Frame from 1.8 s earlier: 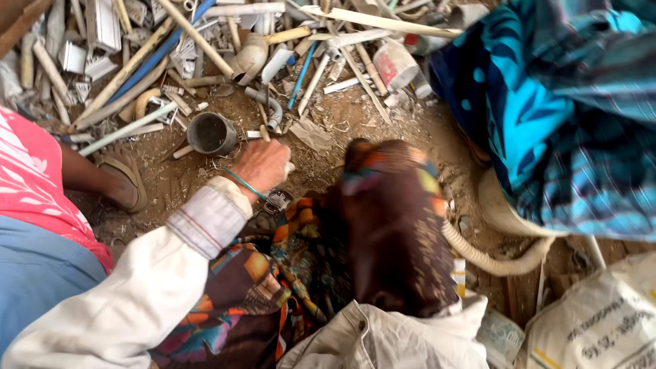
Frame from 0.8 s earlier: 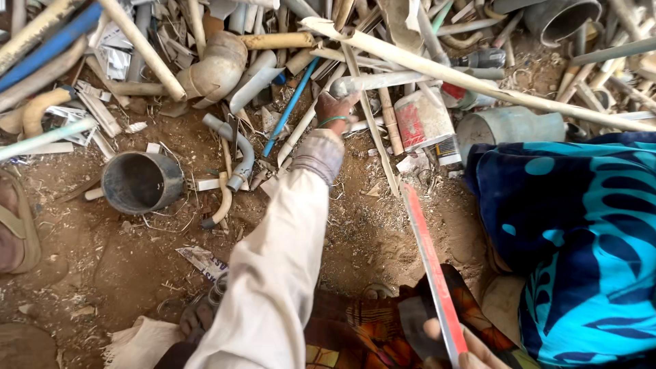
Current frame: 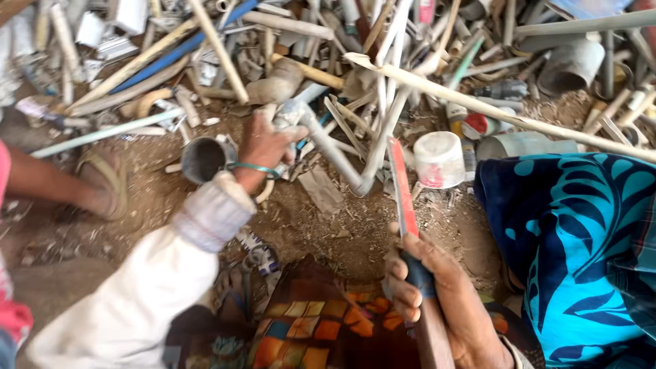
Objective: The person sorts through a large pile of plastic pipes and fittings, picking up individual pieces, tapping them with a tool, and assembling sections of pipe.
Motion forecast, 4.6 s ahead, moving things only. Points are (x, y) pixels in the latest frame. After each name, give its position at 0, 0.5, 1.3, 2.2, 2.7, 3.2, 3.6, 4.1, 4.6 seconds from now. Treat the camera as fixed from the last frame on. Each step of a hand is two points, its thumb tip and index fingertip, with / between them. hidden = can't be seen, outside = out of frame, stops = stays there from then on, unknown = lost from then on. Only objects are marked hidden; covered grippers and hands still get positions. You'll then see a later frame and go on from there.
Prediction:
red-bladed knife with wooden handle: (412, 241) (405, 251) (407, 221) (362, 250) (279, 236) (302, 190) (324, 151) (329, 154) (334, 172)
grey pipe assembly with elbow fittings: (336, 156) (233, 242) (222, 208) (113, 368) (121, 336) (227, 254) (244, 214) (234, 279) (225, 287)
left hand: (306, 128)/(289, 126) (252, 177)/(238, 158) (266, 146)/(260, 132) (120, 151)/(161, 162) (127, 199)/(166, 189) (227, 169)/(249, 164) (309, 246)/(296, 249) (239, 262)/(216, 249) (231, 240)/(218, 232)
right hand: (413, 239)/(390, 232) (407, 247)/(386, 241) (415, 212)/(393, 210) (351, 258)/(348, 246) (269, 255)/(279, 250) (280, 223)/(299, 202) (309, 189)/(318, 170) (313, 188)/(329, 159) (313, 189)/(329, 177)

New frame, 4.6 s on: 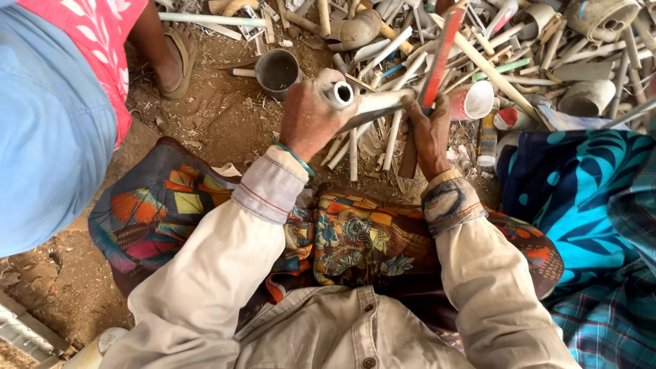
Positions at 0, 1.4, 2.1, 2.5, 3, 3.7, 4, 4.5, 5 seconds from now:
red-bladed knife with wooden handle: (430, 87) (425, 69) (403, 95) (397, 129) (478, 74) (424, 101) (410, 111) (440, 105) (407, 118)
grey pipe assembly with elbow fittings: (381, 103) (374, 128) (351, 153) (372, 161) (408, 142) (400, 85) (416, 113) (403, 97) (403, 100)
left hand: (359, 96)/(346, 89) (352, 141)/(351, 133) (369, 122)/(362, 107) (373, 106)/(364, 92) (373, 113)/(374, 104) (364, 89)/(357, 96) (375, 113)/(370, 101) (360, 113)/(352, 97) (363, 117)/(354, 98)
right hand: (410, 95)/(419, 94) (398, 83)/(409, 84) (387, 101)/(388, 103) (398, 146)/(390, 159) (473, 90)/(457, 99) (418, 123)/(413, 130) (401, 128)/(400, 141) (425, 125)/(422, 135) (399, 156)/(399, 162)

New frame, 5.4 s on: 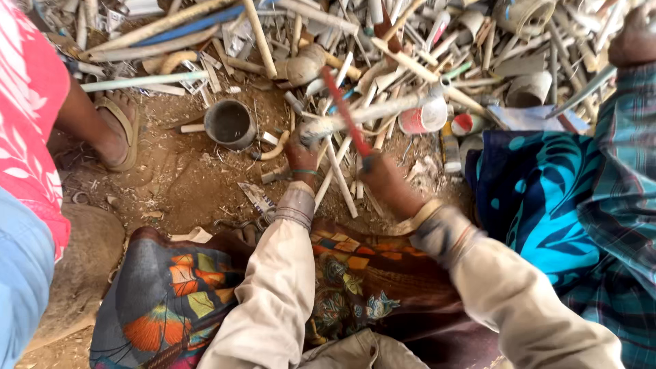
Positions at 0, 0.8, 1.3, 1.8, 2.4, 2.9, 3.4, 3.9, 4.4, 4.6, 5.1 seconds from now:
red-bladed knife with wooden handle: (357, 135) (345, 140) (349, 136) (395, 121) (363, 130) (336, 142) (352, 139) (374, 121) (399, 116) (339, 138) (316, 134)
grey pipe assembly with elbow fittings: (354, 117) (342, 114) (341, 113) (335, 120) (332, 110) (331, 111) (328, 105) (333, 117) (336, 120) (336, 114) (315, 107)
left hand: (315, 137)/(309, 125) (305, 137)/(295, 129) (305, 135)/(291, 133) (303, 135)/(296, 132) (301, 128)/(291, 124) (302, 129)/(292, 124) (292, 129)/(285, 125) (303, 132)/(295, 126) (306, 136)/(297, 124) (305, 132)/(299, 123) (293, 130)/(283, 123)
right hand: (365, 172)/(368, 166) (350, 180)/(353, 180) (357, 166)/(358, 164) (386, 150)/(386, 149) (358, 168)/(359, 168) (351, 178)/(352, 179) (354, 170)/(352, 168) (362, 158)/(365, 153) (374, 147)/(374, 145) (342, 173)/(344, 174) (319, 179)/(328, 174)

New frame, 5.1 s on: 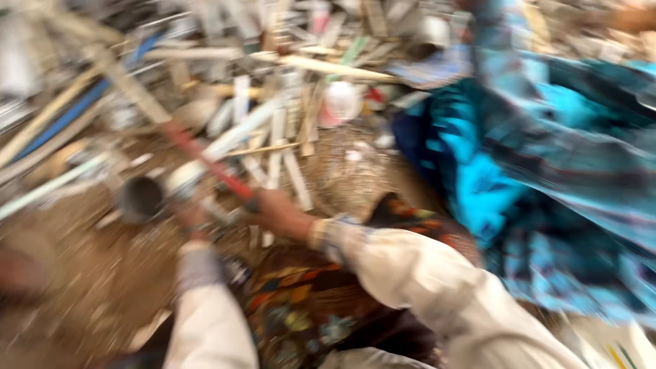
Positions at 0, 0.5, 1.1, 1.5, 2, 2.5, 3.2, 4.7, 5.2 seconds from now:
red-bladed knife with wooden handle: (226, 176) (216, 175) (273, 121) (227, 140) (252, 150) (276, 160) (304, 172) (278, 148) (277, 148)
grey pipe assembly with elbow fittings: (220, 147) (216, 150) (224, 139) (218, 132) (241, 145) (263, 157) (283, 171) (267, 142) (257, 141)
left hand: (208, 179)/(197, 176) (199, 184)/(186, 178) (208, 170)/(198, 166) (224, 163)/(214, 158) (245, 170)/(237, 164) (234, 180)/(227, 176) (241, 182)/(236, 177) (249, 173)/(238, 169) (236, 174)/(228, 173)
right hand: (247, 217)/(257, 207) (240, 199)/(243, 203) (267, 151)/(271, 148) (234, 183)/(241, 187) (317, 154)/(317, 154) (321, 189)/(317, 175) (326, 185)/(338, 195) (286, 180)/(290, 178) (282, 179)/(284, 175)

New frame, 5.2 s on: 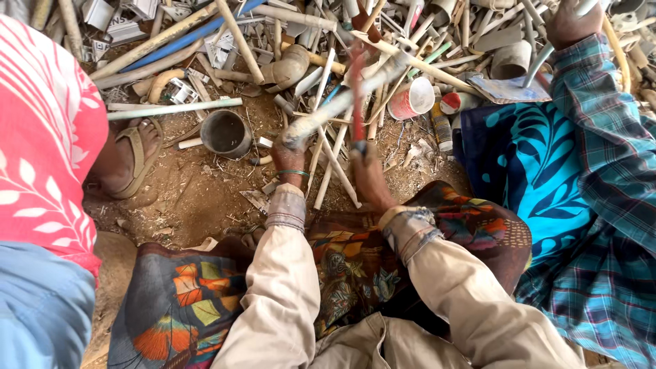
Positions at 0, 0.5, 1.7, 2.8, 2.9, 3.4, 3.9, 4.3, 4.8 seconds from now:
red-bladed knife with wooden handle: (358, 121) (345, 122) (341, 107) (351, 138) (352, 137) (349, 137) (342, 133) (328, 132) (345, 133)
grey pipe assembly with elbow fittings: (333, 109) (332, 111) (345, 88) (354, 120) (355, 120) (347, 108) (355, 111) (339, 114) (350, 117)
left hand: (304, 134)/(296, 131) (301, 134)/(293, 127) (308, 118)/(302, 110) (324, 141)/(320, 134) (326, 142)/(319, 134) (320, 142)/(308, 134) (315, 146)/(307, 137) (315, 135)/(306, 128) (313, 155)/(303, 147)
right hand: (354, 151)/(355, 148) (344, 154)/(346, 156) (340, 151)/(346, 147) (355, 179)/(365, 172) (354, 175)/(365, 172) (351, 167)/(357, 167) (338, 178)/(351, 169) (317, 171)/(336, 162) (329, 174)/(338, 173)

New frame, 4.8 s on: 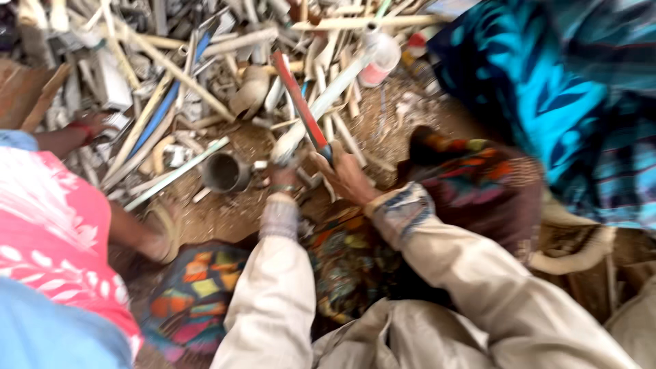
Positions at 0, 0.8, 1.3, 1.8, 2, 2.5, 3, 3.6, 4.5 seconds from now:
red-bladed knife with wooden handle: (312, 125) (324, 139) (310, 138) (342, 115) (322, 139) (316, 128) (325, 121) (321, 136) (364, 99)
grey pipe assembly with elbow fittings: (318, 109) (314, 108) (316, 106) (327, 109) (320, 107) (326, 112) (327, 109) (342, 110) (340, 110)
left hand: (301, 158)/(291, 155) (309, 157)/(299, 157) (307, 153)/(300, 152) (317, 156)/(298, 146) (312, 156)/(303, 154) (315, 159)/(305, 156) (316, 157)/(300, 149) (340, 162)/(332, 160) (337, 166)/(330, 162)
right hand: (314, 168)/(325, 163) (327, 150)/(328, 154) (322, 159)/(330, 165) (338, 146)/(345, 152) (332, 153)/(338, 157) (325, 149)/(336, 155) (329, 146)/(341, 147) (329, 165)/(348, 164) (366, 127)/(372, 137)

